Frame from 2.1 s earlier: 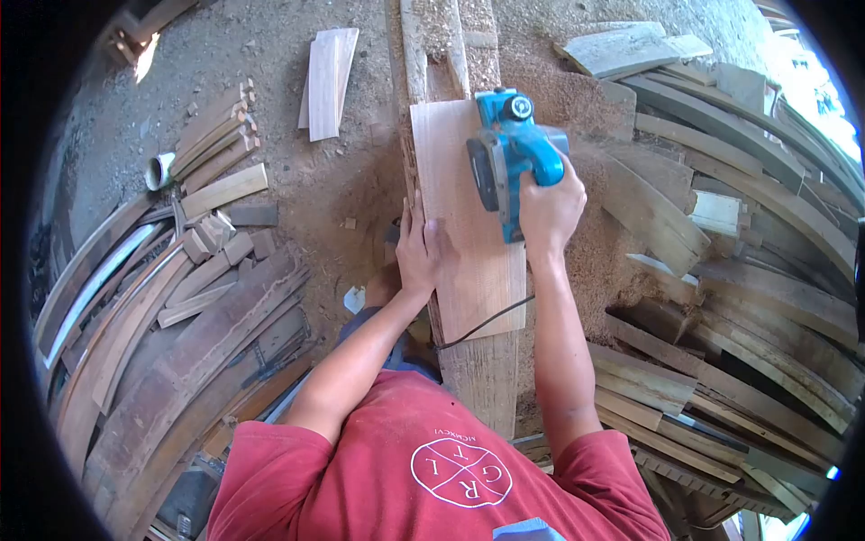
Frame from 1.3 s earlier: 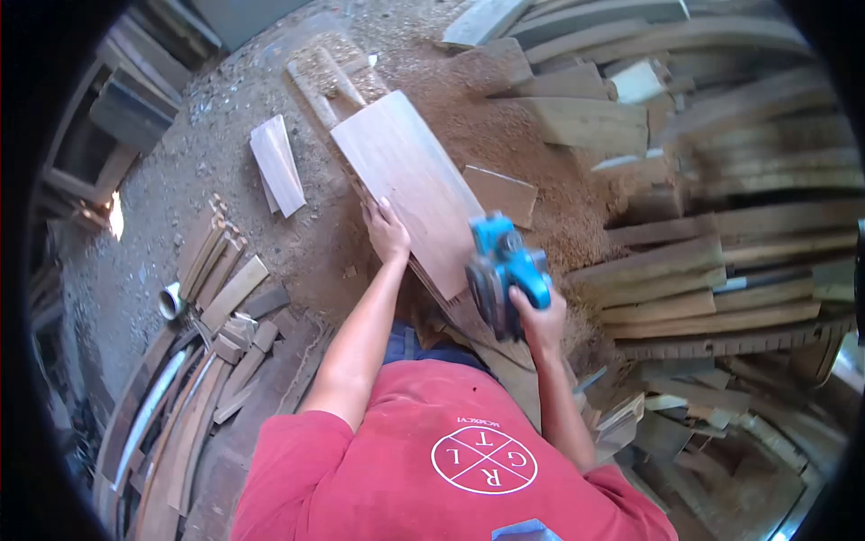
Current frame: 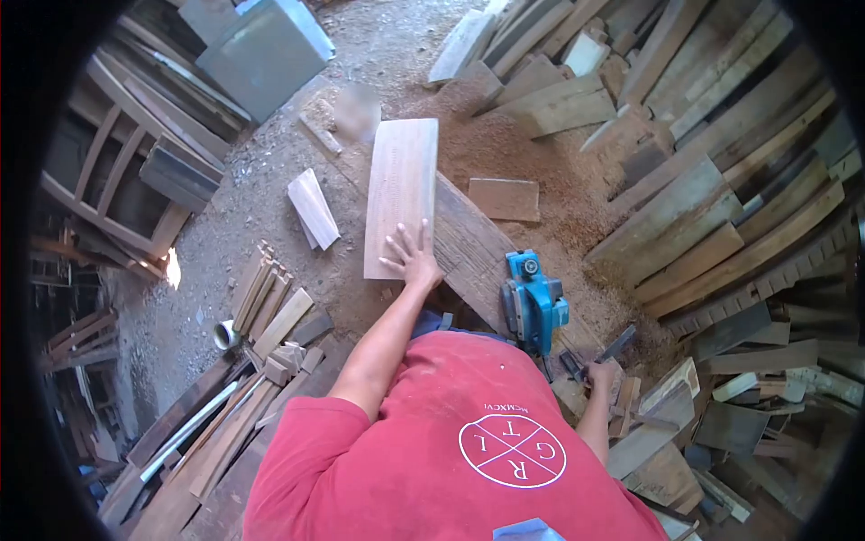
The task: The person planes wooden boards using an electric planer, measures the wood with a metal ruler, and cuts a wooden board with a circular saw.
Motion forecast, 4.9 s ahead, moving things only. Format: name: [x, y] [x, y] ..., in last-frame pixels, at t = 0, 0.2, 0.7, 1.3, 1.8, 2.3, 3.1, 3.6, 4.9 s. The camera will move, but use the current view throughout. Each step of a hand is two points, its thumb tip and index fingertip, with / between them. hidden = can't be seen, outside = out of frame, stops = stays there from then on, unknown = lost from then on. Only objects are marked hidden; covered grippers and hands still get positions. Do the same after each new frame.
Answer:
light planed wooden board: [401, 197] [400, 197] [395, 192] [358, 177] [343, 151] [352, 137] [352, 132] [353, 139] [352, 230]
metal try square ruler: [612, 349] [608, 336] [616, 250] [446, 134] [400, 112] [391, 110] [391, 115] [390, 112] [389, 255]
left hand: [441, 273]/[422, 220] [426, 277]/[412, 224] [415, 277]/[413, 229] [368, 268]/[343, 220] [361, 138]/[335, 121] [368, 134]/[348, 114] [366, 135]/[349, 112] [365, 135]/[350, 115] [370, 269]/[346, 260]
right hand: [583, 362]/[590, 368] [593, 357]/[600, 362] [609, 283]/[615, 276] [471, 144]/[473, 152] [421, 102]/[433, 106] [407, 93]/[424, 94] [407, 98]/[424, 98] [405, 98]/[422, 99] [409, 248]/[430, 249]

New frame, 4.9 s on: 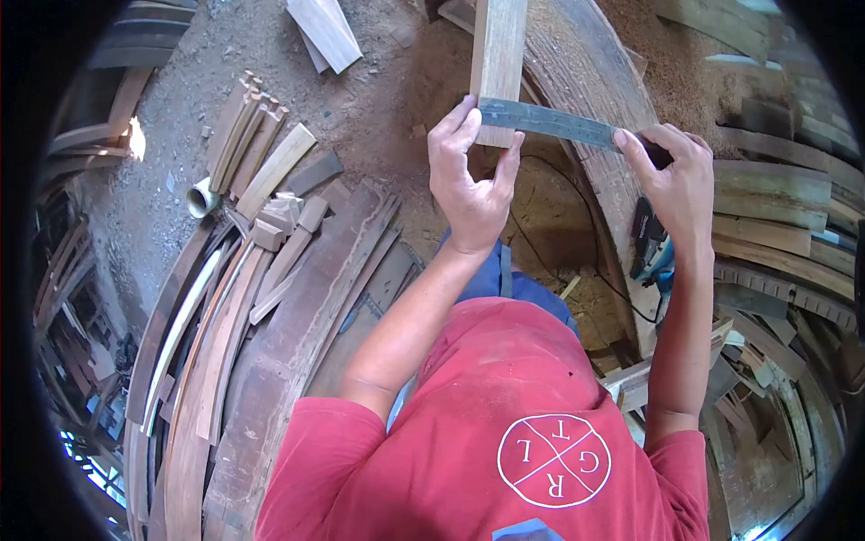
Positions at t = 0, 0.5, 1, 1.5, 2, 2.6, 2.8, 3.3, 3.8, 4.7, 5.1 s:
light planed wooden board: [499, 54] [510, 54] [538, 53] [498, 33] [559, 64] [517, 55] [521, 53] [517, 71] [517, 86] [512, 91] [517, 20]
metal try square ruler: [557, 123] [555, 122] [663, 154] [661, 178] [642, 143] [631, 165] [622, 175] [607, 182] [592, 177] [595, 183] [660, 219]
left hand: [517, 139]/[480, 113] [515, 140]/[483, 120] [469, 133]/[462, 114] [480, 134]/[506, 132] [505, 147]/[518, 146] [493, 143]/[512, 142] [487, 145]/[512, 144] [552, 186]/[520, 164] [555, 190]/[521, 170] [562, 197]/[516, 164] [586, 50]/outside
right hand: [620, 135]/[642, 148] [614, 135]/[638, 144] [700, 208]/[689, 217] [696, 230]/[685, 240] [683, 190]/[682, 200] [679, 207]/[680, 217] [676, 213]/[680, 221] [664, 198]/[679, 207] [650, 188]/[668, 190] [655, 194]/[672, 197] [700, 261]/[697, 266]

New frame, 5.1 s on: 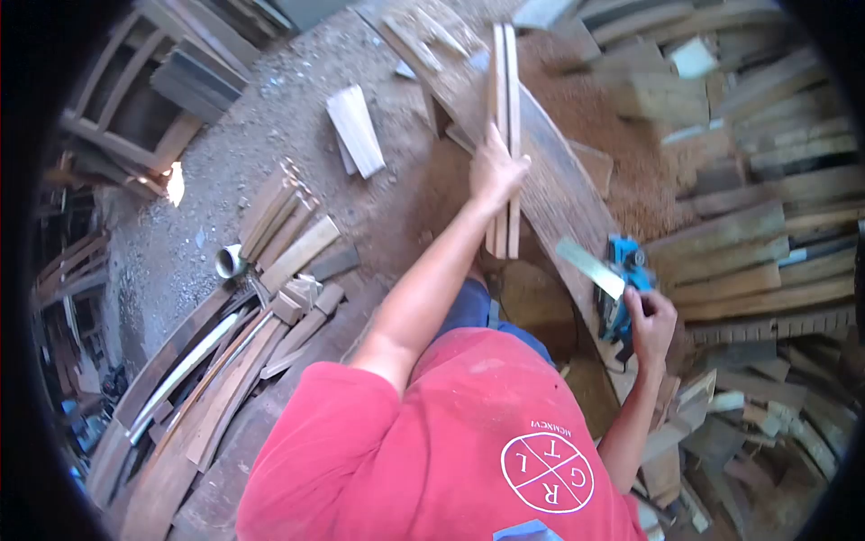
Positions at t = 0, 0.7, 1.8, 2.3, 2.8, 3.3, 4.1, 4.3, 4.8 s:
light planed wooden board: [504, 139] [345, 220] [353, 129] stops
metal try square ruler: [595, 269] [533, 286] [634, 367] [676, 458] [640, 452] [654, 463] stops
gray weathered wooden board: hidden hidden [662, 433] [662, 433] [662, 433] [662, 433] [665, 459] [669, 456] [695, 487]
left hand: [531, 162]/[487, 125] [325, 224]/[309, 202] [415, 233]/[413, 224] [479, 220]/[474, 207] [510, 299]/[500, 279] [483, 336]/[476, 319] [541, 303]/[539, 285] [528, 307]/[526, 290] [541, 257]/[542, 240]
right hand: [630, 291]/[633, 299] [554, 305]/[556, 321] [621, 396]/[605, 395] [659, 464]/[659, 462] [638, 463]/[639, 465] [645, 456]/[645, 465] [656, 465]/[655, 474] [658, 461]/[666, 463] [679, 489]/[686, 498]

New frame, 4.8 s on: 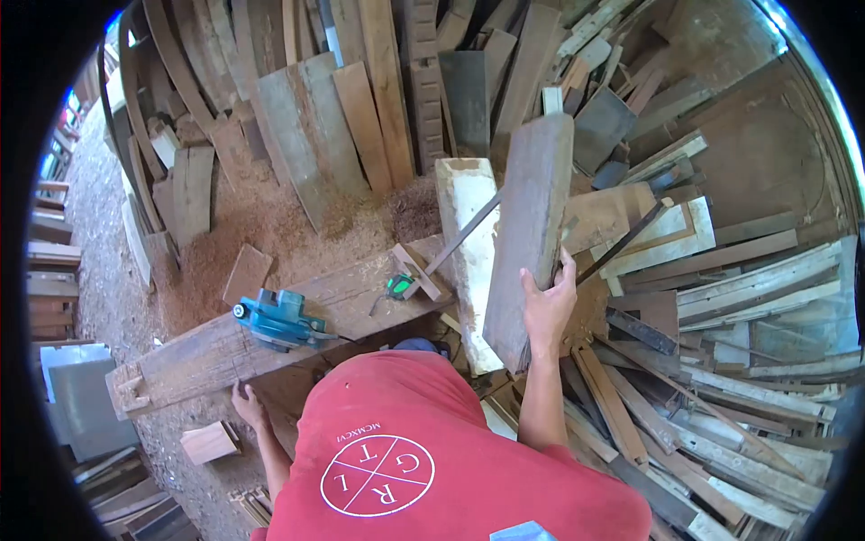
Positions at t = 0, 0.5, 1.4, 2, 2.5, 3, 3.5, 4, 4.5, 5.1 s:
gray weathered wooden board: [528, 241] [180, 333] [168, 419] [164, 423] [164, 415] [193, 380] [195, 381] [198, 382] [196, 419] [199, 386]
left hand: [251, 383]/[243, 377] [192, 355]/[185, 330] [164, 441]/[159, 393] [169, 421]/[152, 401] [148, 449]/[151, 409] [164, 416]/[185, 405] [165, 415]/[192, 407] [169, 409]/[178, 377] [167, 381]/[163, 374] [172, 378]/[170, 364]
right hand: [524, 270]/[559, 248] [232, 361]/[214, 348] [200, 438]/[173, 432] [214, 438]/[182, 428] [214, 407]/[194, 381] [251, 352]/[245, 331] [277, 343]/[276, 321] [218, 391]/[205, 366] [205, 443]/[186, 421] [199, 447]/[180, 428]

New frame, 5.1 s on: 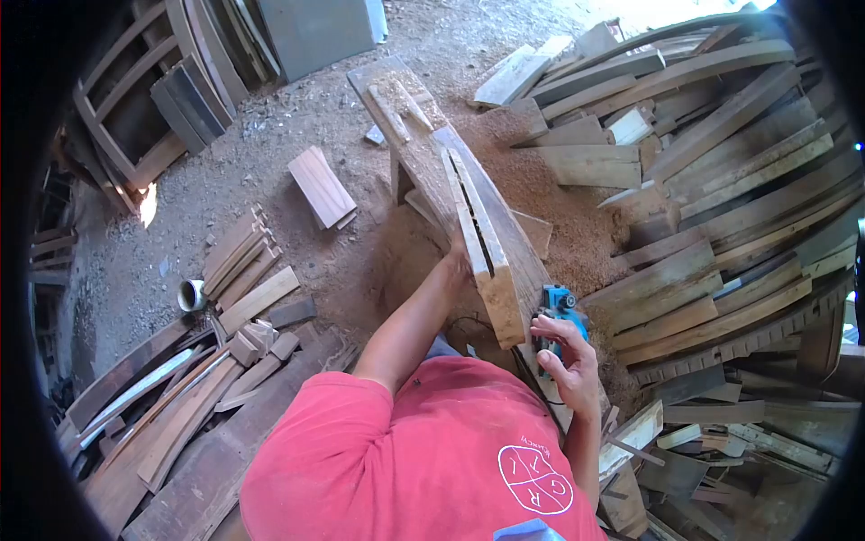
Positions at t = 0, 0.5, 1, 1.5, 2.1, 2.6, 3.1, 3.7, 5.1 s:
blue electric planer: [561, 318] [561, 318] [561, 318] [561, 318] [561, 318] [561, 318] [561, 318] [561, 318] [513, 238]
gray weathered wooden board: [482, 250] [475, 240] [472, 240] [472, 237] [472, 237] [484, 224] [476, 217] [453, 164] [445, 158]
left hand: [489, 215]/[512, 219] [477, 209]/[502, 212] [453, 206]/[437, 203] [449, 212]/[451, 198] [429, 187]/[442, 190] [456, 210]/[471, 221] [360, 293]/[356, 292] [353, 347]/[344, 345] [479, 250]/[458, 205]
right hand: [537, 355]/[543, 319] [540, 349]/[559, 296] [540, 302]/[529, 300] [540, 298]/[522, 295] [540, 284]/[538, 290] [514, 303]/[538, 269] [511, 298]/[527, 283] [484, 230]/[501, 216] [533, 253]/[537, 229]

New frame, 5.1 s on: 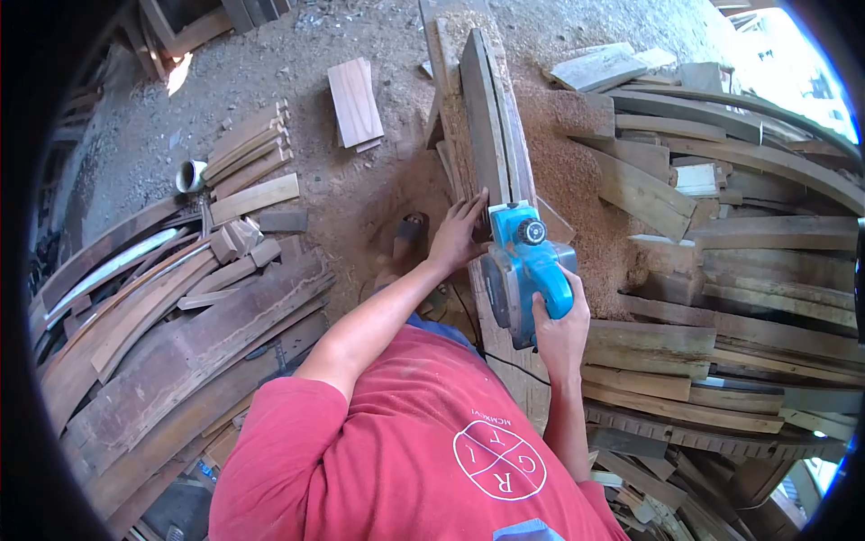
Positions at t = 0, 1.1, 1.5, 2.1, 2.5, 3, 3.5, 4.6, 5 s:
blue electric planer: [524, 275] [471, 62] [469, 63] [470, 26] [516, 227] [499, 144] [458, 11] [521, 225] [581, 332]
gray weathered wooden board: [491, 133] [489, 137] [493, 147] [493, 147] [487, 121] [484, 100] [480, 118] [488, 110] [503, 124]
left hand: [487, 247]/[484, 190] [466, 240]/[486, 193] [479, 295]/[499, 265] [463, 246]/[481, 244] [454, 241]/[473, 218] [468, 260]/[482, 238] [461, 275]/[489, 262] [458, 236]/[480, 210] [490, 242]/[485, 232]
right hand: [540, 296]/[557, 270] [510, 95]/[521, 81] [506, 91]/[520, 80] [495, 25]/[505, 29] [540, 283]/[555, 255] [530, 203]/[545, 182] [495, 23]/[505, 23] [538, 280]/[556, 264] [578, 366]/[591, 364]

